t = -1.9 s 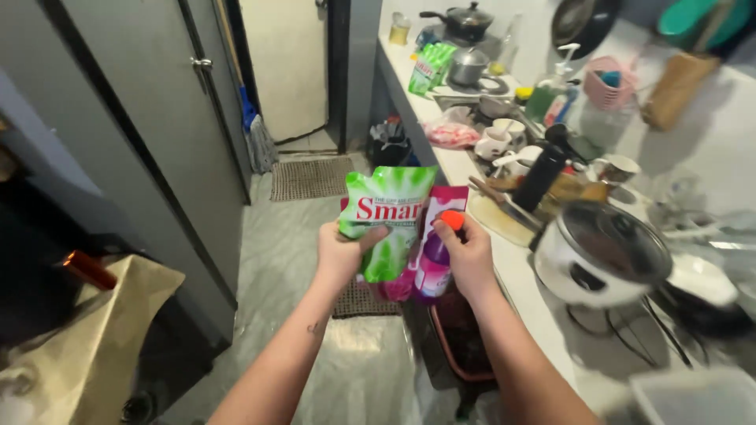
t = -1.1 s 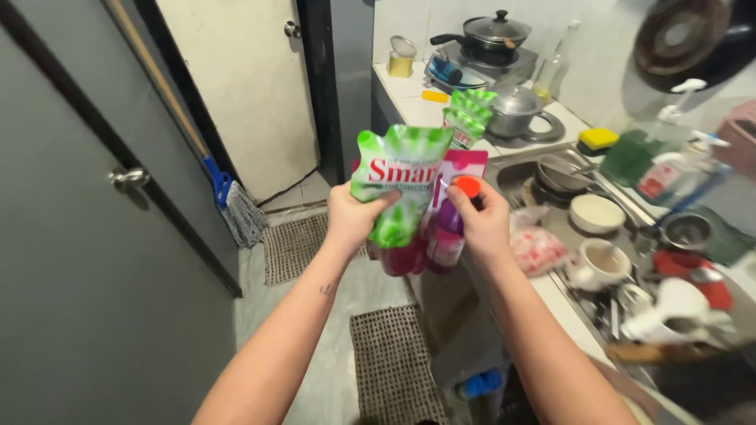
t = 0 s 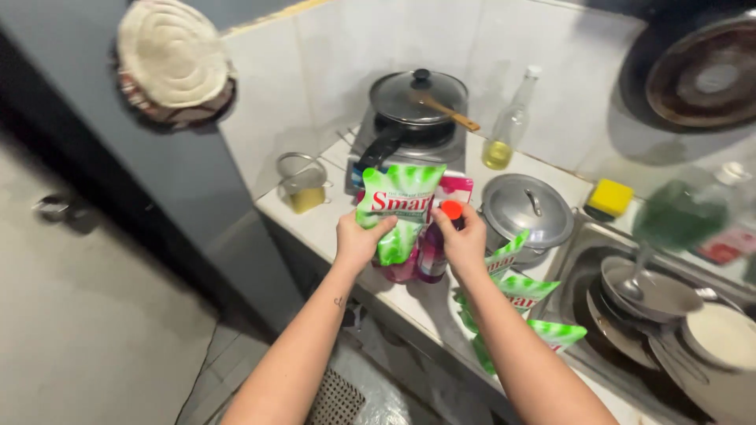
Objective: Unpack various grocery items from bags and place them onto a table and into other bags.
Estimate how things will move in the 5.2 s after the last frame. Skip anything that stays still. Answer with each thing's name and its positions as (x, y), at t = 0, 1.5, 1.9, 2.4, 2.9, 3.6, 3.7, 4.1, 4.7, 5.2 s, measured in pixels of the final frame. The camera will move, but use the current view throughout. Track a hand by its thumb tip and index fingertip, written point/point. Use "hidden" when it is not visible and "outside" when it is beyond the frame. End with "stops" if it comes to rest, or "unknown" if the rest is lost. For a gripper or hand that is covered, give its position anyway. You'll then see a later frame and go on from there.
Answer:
green Smart pouch: (398, 209) (392, 227) stops
pink Calla fabric conditioner pouch: (419, 230) (393, 165) stops
green Smart pouch: (537, 346) (537, 346) (537, 346) (512, 321) (477, 303) (467, 290) (467, 289) (466, 285) (460, 272) (459, 257)
green Smart pouch: (520, 295) (520, 295) (520, 295) (517, 297) (502, 272) (510, 270) (514, 272) (511, 292) (529, 304) (486, 293)
left hand: (394, 217)/(385, 207) (396, 273)/(366, 242) (438, 301)/(435, 283) (483, 307)/(480, 278) (456, 294)/(447, 288) (446, 299)/(436, 280) (447, 299)/(436, 281) (446, 300)/(433, 291) (448, 295)/(433, 292) (446, 302)/(438, 279)
right hand: (435, 210)/(443, 207) (427, 258)/(451, 225) (452, 276)/(456, 258) (547, 336)/(557, 315) (517, 253)/(519, 244) (517, 260)/(512, 239) (518, 261)/(512, 238) (523, 277)/(531, 274) (552, 314)/(558, 312) (492, 291)/(501, 283)

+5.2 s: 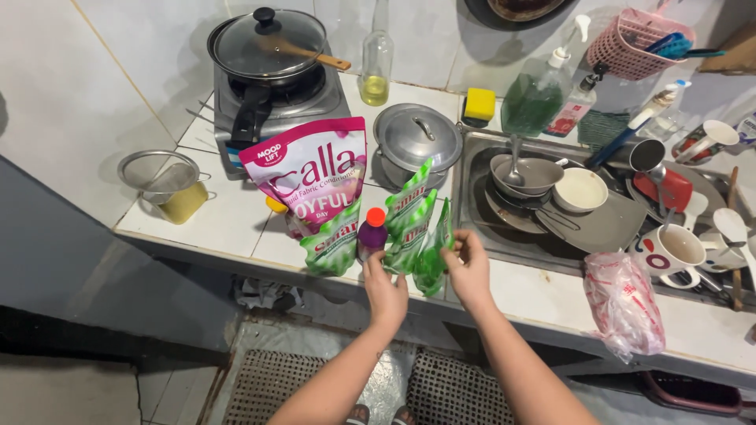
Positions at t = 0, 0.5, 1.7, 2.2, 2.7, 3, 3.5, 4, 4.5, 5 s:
green Smart pouch: (435, 250) (435, 244) (480, 236) (460, 262) (433, 258) (432, 256) (426, 264) (426, 264) hidden hidden
left hand: (402, 275)/(386, 255) (421, 296)/(402, 280) (431, 251)/(444, 258) (430, 273)/(423, 247) (413, 282)/(405, 264) (404, 284)/(395, 266) (447, 321)/(444, 315) (587, 360)/(593, 353) outside outside
right hand: (444, 250)/(449, 238) (420, 271)/(446, 248) (483, 271)/(486, 260) (472, 280)/(474, 262) (455, 259)/(455, 239) (460, 259)/(464, 241) (490, 294)/(490, 277) outside outside outside

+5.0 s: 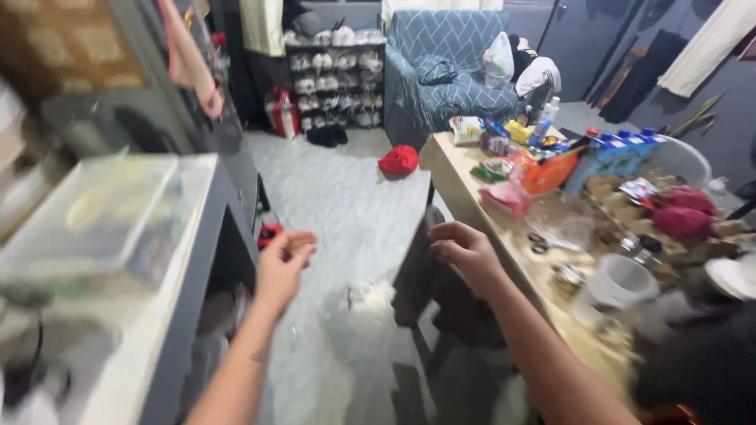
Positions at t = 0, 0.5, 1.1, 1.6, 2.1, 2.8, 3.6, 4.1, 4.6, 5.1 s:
narrow blue Baygon box: hidden hidden (569, 125) (569, 125) (569, 125) (569, 125) (587, 125) (600, 91) (601, 90) (626, 73)
blue and red mosquito coil box: hidden hidden (528, 141) (528, 141) (528, 141) (528, 141) (528, 141) (528, 141) (536, 143) (619, 74)
left hand: (307, 249)/(307, 239) (358, 133)/(360, 129) (379, 79)/(382, 78) (428, 55)/(432, 55) (489, 51)/(494, 53) (558, 68)/(564, 70) (591, 83)/(595, 84) (598, 67)/(621, 69) (600, 66)/(611, 72) (630, 50)/(635, 60)
right hand: (439, 249)/(432, 238) (435, 138)/(432, 133) (425, 84)/(424, 82) (461, 71)/(463, 70) (507, 74)/(510, 74) (555, 89)/(562, 91) (585, 108)/(601, 107) (601, 71)/(615, 72) (543, 124)/(539, 133) (615, 59)/(625, 59)

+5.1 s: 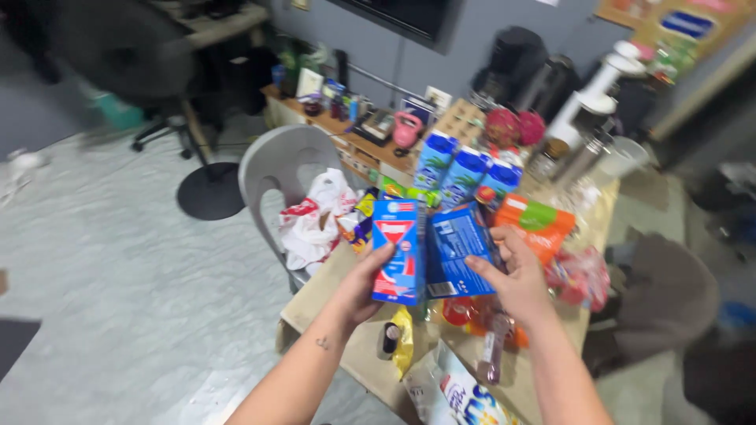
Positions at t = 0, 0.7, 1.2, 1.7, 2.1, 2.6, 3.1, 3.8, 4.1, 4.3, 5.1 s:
narrow blue Baygon box: (398, 250) (222, 226) (162, 165) (204, 105) (257, 87) (305, 102) (333, 125) (348, 132) stops
blue and red mosquito coil box: (461, 251) (234, 194) (221, 155) (238, 114) (273, 96) (319, 102) (345, 128) (355, 139) stops
left hand: (395, 248)/(403, 236) (193, 242)/(171, 214) (126, 148)/(139, 138) (180, 73)/(194, 76) (239, 58)/(244, 47) (293, 74)/(298, 67) (327, 99)/(329, 103) (337, 116)/(339, 112) (332, 109)/(334, 108) (325, 96)/(326, 96) (347, 57)/(359, 57)
right hand: (471, 263)/(478, 242) (257, 172)/(246, 181) (221, 124)/(211, 123) (243, 89)/(234, 89) (267, 73)/(272, 77) (313, 89)/(322, 88) (342, 118)/(348, 120) (350, 136)/(358, 133) (347, 125)/(351, 129) (343, 120)/(349, 121) (344, 89)/(361, 90)

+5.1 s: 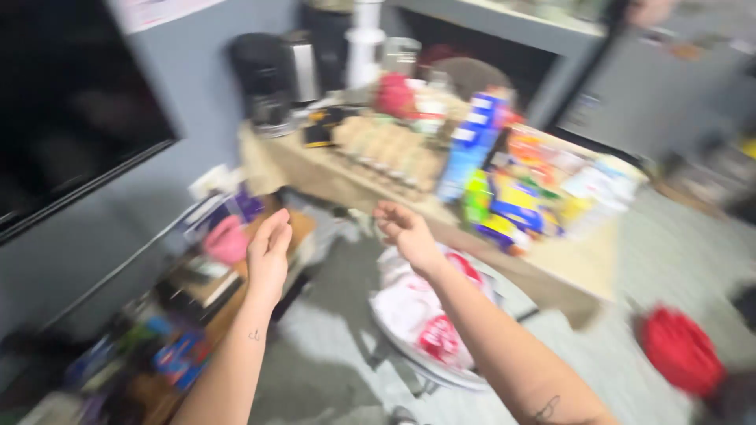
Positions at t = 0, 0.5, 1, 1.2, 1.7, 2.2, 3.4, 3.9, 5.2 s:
white bottle: hidden (571, 203) (571, 203) (571, 203) (568, 188) (562, 185) (556, 96) stops
small black bottle: hidden (585, 200) (585, 200) (585, 200) (583, 184) (570, 186) (555, 113) (549, 118) (548, 120)
small yellow packet: hidden hidden hidden hidden (559, 184) (542, 190) (531, 118) (529, 122) (537, 129)
clear bottle with purple label: hidden hidden (526, 152) (526, 152) (526, 152) (526, 152) hidden (521, 133) (549, 127)
left hand: (287, 228)/(284, 213) (543, 239)/(543, 225) (594, 236)/(582, 214) (586, 222)/(567, 192) (582, 195)/(566, 180) (575, 188)/(554, 176) (562, 102)/(545, 94) (545, 114)/(541, 99) (534, 160)/(523, 163)
right hand: (382, 224)/(379, 205) (658, 270)/(653, 251) (695, 243)/(681, 230) (671, 221)/(659, 210) (597, 193)/(593, 165) (582, 191)/(570, 174) (558, 118)/(554, 106) (557, 124)/(544, 103) (594, 131)/(583, 124)

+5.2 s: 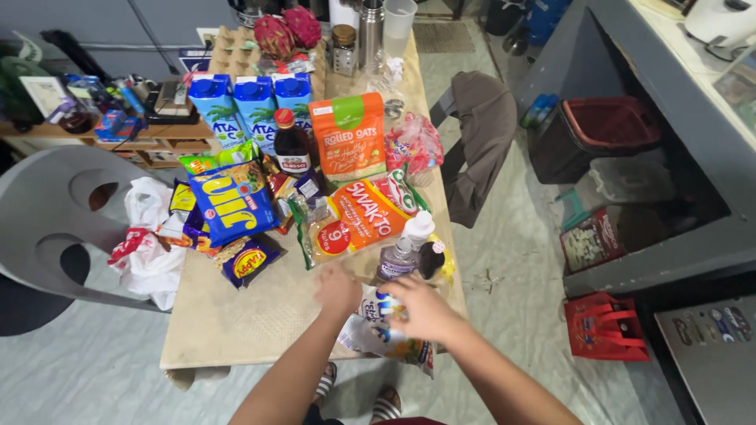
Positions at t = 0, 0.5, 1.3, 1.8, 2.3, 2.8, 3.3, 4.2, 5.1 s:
white Surf detergent pouch: (387, 328) (403, 321) (413, 414) stops
left hand: (354, 277)/(337, 265) (378, 302)/(357, 289) (205, 371)/(199, 355) outside unknown
right hand: (390, 320)/(384, 292) (423, 327)/(405, 299) (301, 330)/(292, 319) outside outside unknown

